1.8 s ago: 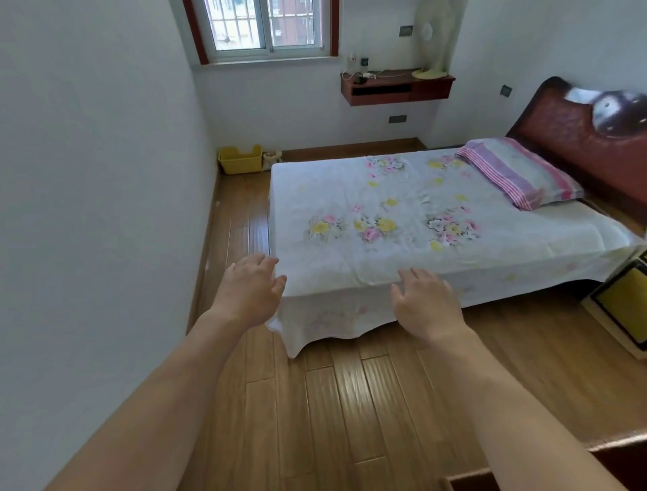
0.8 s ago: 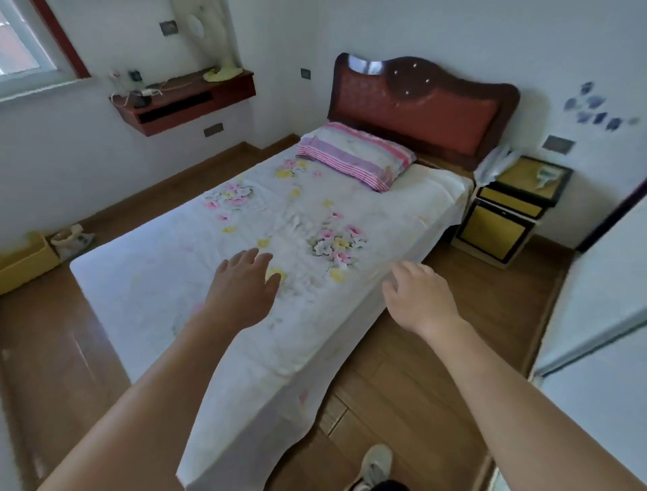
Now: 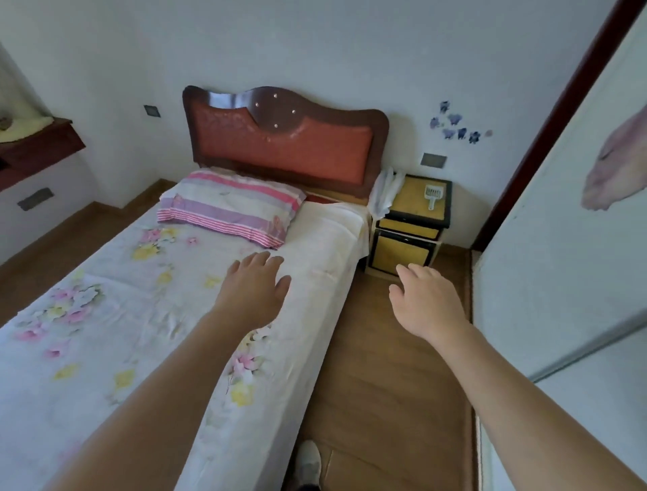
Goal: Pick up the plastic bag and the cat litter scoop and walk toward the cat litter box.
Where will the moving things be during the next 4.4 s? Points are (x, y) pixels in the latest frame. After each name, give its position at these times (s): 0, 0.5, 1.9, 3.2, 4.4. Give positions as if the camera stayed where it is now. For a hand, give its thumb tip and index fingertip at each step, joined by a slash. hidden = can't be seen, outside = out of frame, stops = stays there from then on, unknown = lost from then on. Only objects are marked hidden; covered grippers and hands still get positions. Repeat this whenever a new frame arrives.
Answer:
translucent plastic bag with smiley face: (384, 193) (384, 193) (384, 193) (394, 191) (389, 145)
pale blue-green slotted litter scoop: (434, 194) (434, 194) (434, 194) (435, 193) (426, 137)
left hand: (288, 275)/(280, 257) (355, 185)/(353, 178) (403, 147)/(400, 146) (390, 191)/(388, 188) (384, 145)/(381, 145)
right hand: (393, 281)/(397, 263) (426, 210)/(435, 203) (441, 162)/(444, 168) (432, 201)/(433, 204) (428, 151)/(436, 152)

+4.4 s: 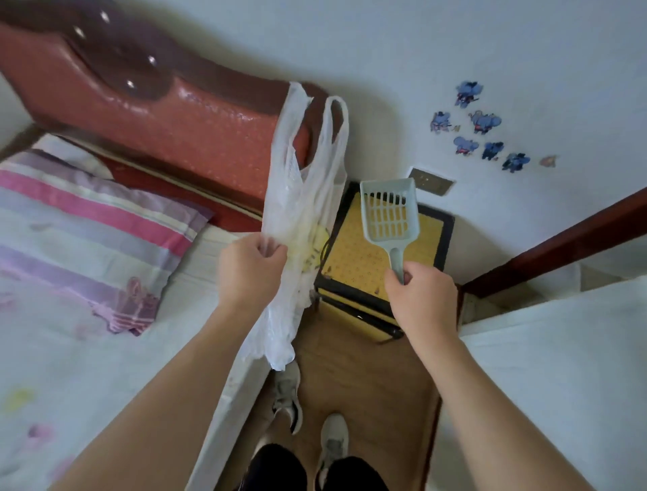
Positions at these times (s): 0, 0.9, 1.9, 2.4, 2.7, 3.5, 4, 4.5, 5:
translucent plastic bag with smiley face: (296, 235) outside hidden hidden hidden hidden hidden hidden hidden
pale blue-green slotted litter scoop: (391, 223) outside hidden hidden hidden hidden hidden hidden hidden
left hand: (280, 244)/(261, 260) outside unknown
right hand: (388, 269)/(402, 294) outside unknown

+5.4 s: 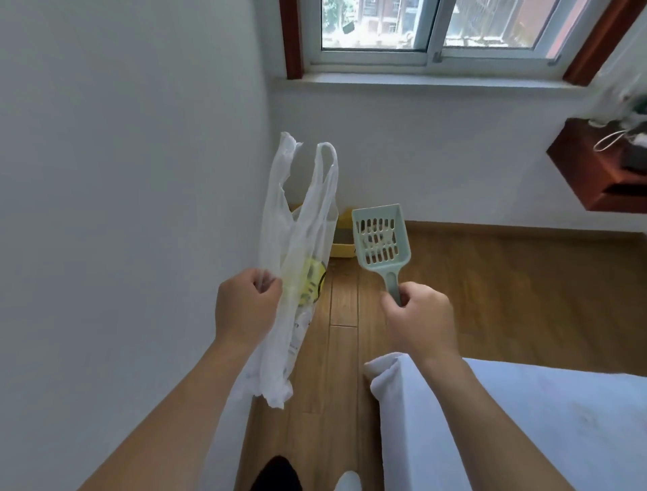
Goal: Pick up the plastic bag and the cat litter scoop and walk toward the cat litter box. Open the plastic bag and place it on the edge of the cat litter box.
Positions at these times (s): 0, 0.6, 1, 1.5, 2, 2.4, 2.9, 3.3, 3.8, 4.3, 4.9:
translucent plastic bag with smiley face: (295, 273) (316, 136) (330, 119) (328, 155) (321, 215) (323, 223) (327, 226) (329, 225) (325, 225) (313, 230) (308, 249)
pale blue-green slotted litter scoop: (382, 247) (353, 64) (367, 60) (358, 112) (336, 197) (336, 213) (340, 219) (339, 226) stops
left hand: (275, 280)/(259, 299) (305, 140)/(298, 148) (323, 126)/(321, 130) (324, 162)/(324, 165) (318, 219)/(318, 222) (321, 224)/(321, 226) (326, 226)/(324, 230) (326, 226)/(325, 228) (325, 223)/(322, 224) (308, 225)/(303, 227) (300, 243)/(302, 242)
right hand: (383, 289)/(388, 308) (366, 152)/(369, 159) (366, 133)/(370, 140) (357, 160)/(360, 164) (338, 222)/(341, 225) (339, 235)/(341, 236) (342, 241)/(344, 241) (338, 229)/(343, 233) (328, 212)/(329, 209) (317, 226)/(318, 227) (305, 227)/(300, 222)

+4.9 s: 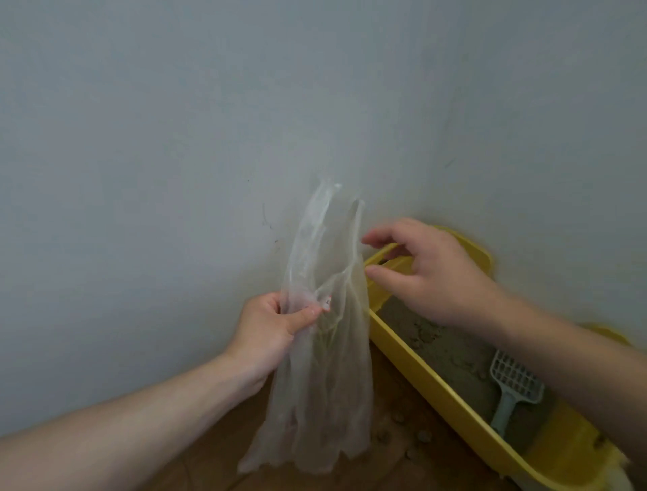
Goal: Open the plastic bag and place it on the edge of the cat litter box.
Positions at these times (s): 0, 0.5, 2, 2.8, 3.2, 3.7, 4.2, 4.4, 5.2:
translucent plastic bag with smiley face: (326, 349) (320, 375) (317, 384) (302, 396) (315, 379) (331, 394) (326, 374) (318, 375) (330, 435)
left hand: (322, 310)/(322, 313) (316, 331)/(315, 327) (336, 282)/(331, 290) (345, 304)/(346, 303) (355, 286)/(347, 280) (310, 400)/(325, 349) (285, 336)/(283, 341) (264, 355)/(271, 348) (321, 440)/(303, 405)
right hand: (363, 268)/(359, 237) (348, 311)/(351, 306) (377, 350)/(371, 317) (351, 377)/(331, 314) (357, 397)/(325, 309) (362, 422)/(343, 318) (353, 382)/(375, 374) (354, 362)/(382, 398) (368, 453)/(360, 360)

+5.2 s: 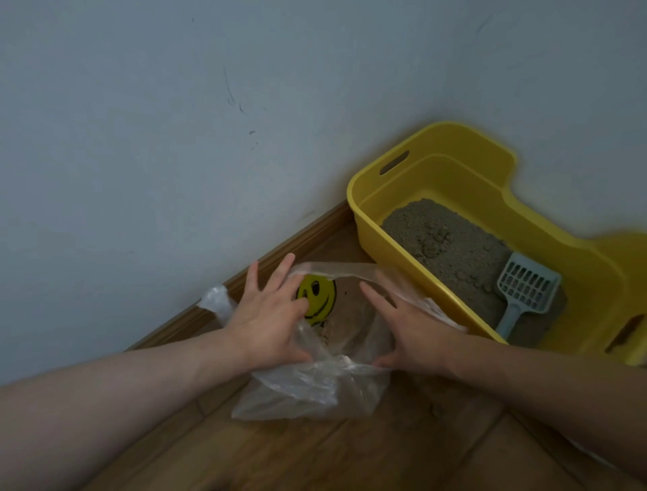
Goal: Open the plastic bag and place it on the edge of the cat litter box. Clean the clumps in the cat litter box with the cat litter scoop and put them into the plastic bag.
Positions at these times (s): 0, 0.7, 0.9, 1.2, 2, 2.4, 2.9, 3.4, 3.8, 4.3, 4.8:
translucent plastic bag with smiley face: (329, 349) (320, 343) (318, 337) (336, 330) (348, 334) (351, 330) (356, 326) (362, 326) (362, 321) (356, 306) (354, 308)
pale blue-green slotted litter scoop: (526, 291) (526, 291) (526, 291) (526, 291) (526, 291) (526, 291) (525, 284) (507, 260) (504, 264) (477, 267) (498, 299)
left hand: (319, 355)/(300, 322) (306, 292)/(317, 254) (314, 280)/(325, 238) (339, 273)/(345, 229) (362, 280)/(368, 235) (362, 276)/(373, 228) (365, 276)/(378, 227) (370, 276)/(388, 228) (376, 267)/(388, 222) (376, 251)/(387, 208) (379, 251)/(394, 214)
right hand: (368, 365)/(361, 276) (361, 368)/(368, 263) (359, 353)/(371, 248) (401, 287)/(426, 209) (472, 241)/(486, 219) (483, 282)/(509, 274) (493, 304)/(521, 296) (502, 294)/(516, 283) (511, 294)/(529, 288) (494, 296)/(499, 286) (532, 313)/(532, 313)

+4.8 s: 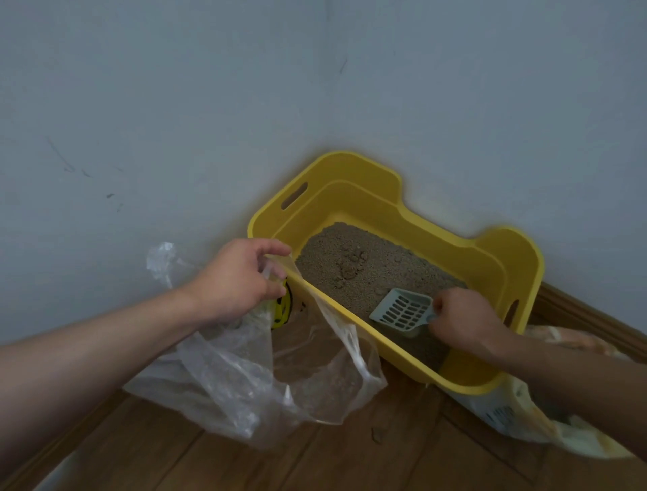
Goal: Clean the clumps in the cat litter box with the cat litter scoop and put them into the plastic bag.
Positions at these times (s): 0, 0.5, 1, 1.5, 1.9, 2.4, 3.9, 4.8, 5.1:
translucent plastic bag with smiley face: (265, 356) (270, 358) (274, 358) (272, 357) (273, 352) (261, 339) (256, 335) stops
pale blue-green slotted litter scoop: (406, 311) (428, 305) (438, 321) (406, 312) (366, 293) (316, 264) (316, 266) (308, 260) (307, 259)
left hand: (282, 291)/(291, 251) (288, 292)/(297, 252) (291, 293)/(300, 252) (288, 290)/(296, 249) (285, 286)/(291, 245) (271, 277)/(275, 238) (265, 280)/(272, 242) stops
right hand: (436, 317)/(437, 317) (456, 303)/(461, 308) (463, 312)/(476, 320) (429, 313)/(430, 317) (389, 301)/(388, 301) (340, 276)/(340, 281) (332, 283)/(333, 282) (331, 281)/(332, 273) (332, 278)/(332, 271)

